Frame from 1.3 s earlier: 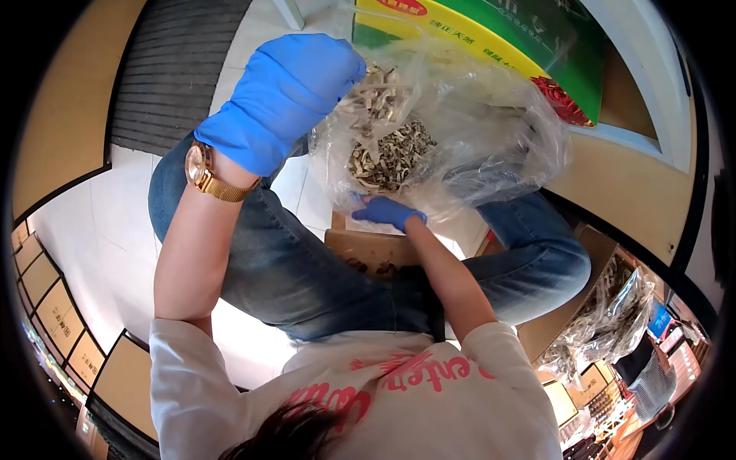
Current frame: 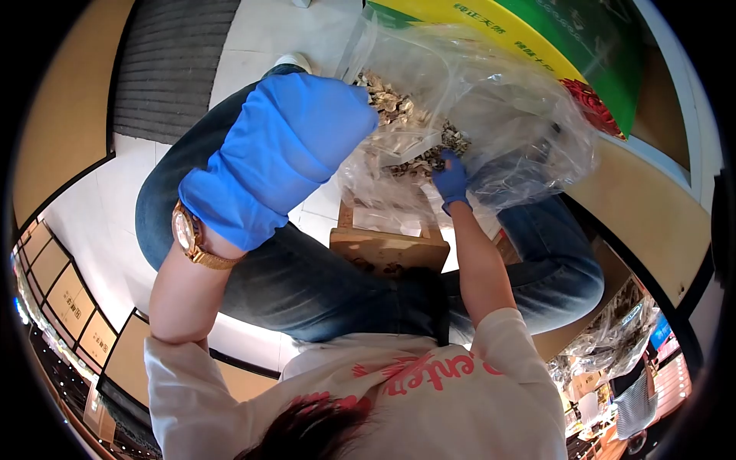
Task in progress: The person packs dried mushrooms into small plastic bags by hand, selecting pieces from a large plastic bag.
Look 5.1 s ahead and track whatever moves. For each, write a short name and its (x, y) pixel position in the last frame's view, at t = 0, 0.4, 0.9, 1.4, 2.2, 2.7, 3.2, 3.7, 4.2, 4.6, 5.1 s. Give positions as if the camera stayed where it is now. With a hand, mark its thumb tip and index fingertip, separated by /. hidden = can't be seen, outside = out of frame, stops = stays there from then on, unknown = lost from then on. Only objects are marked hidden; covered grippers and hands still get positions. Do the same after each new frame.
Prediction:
small clear zip bag of dried mushrooms: (393, 103) (395, 107) (395, 104) (395, 106) (379, 96) (392, 119) (395, 143) (393, 137) (394, 134) (382, 129) (371, 122)
left hand: (340, 124)/(347, 122) (342, 124)/(351, 122) (332, 133)/(334, 132) (343, 128)/(342, 127) (332, 121)/(331, 118) (343, 131)/(344, 131) (341, 142)/(341, 143) (343, 143)/(346, 142) (341, 143)/(346, 143) (328, 132)/(333, 128) (321, 130)/(325, 121)
right hand: (442, 164)/(446, 155) (440, 156)/(441, 153) (423, 145)/(426, 146) (412, 151)/(415, 144) (392, 159)/(397, 156) (444, 142)/(439, 144) (445, 160)/(447, 116) (433, 159)/(430, 156) (430, 173)/(430, 164) (425, 158)/(421, 153) (404, 165)/(404, 165)

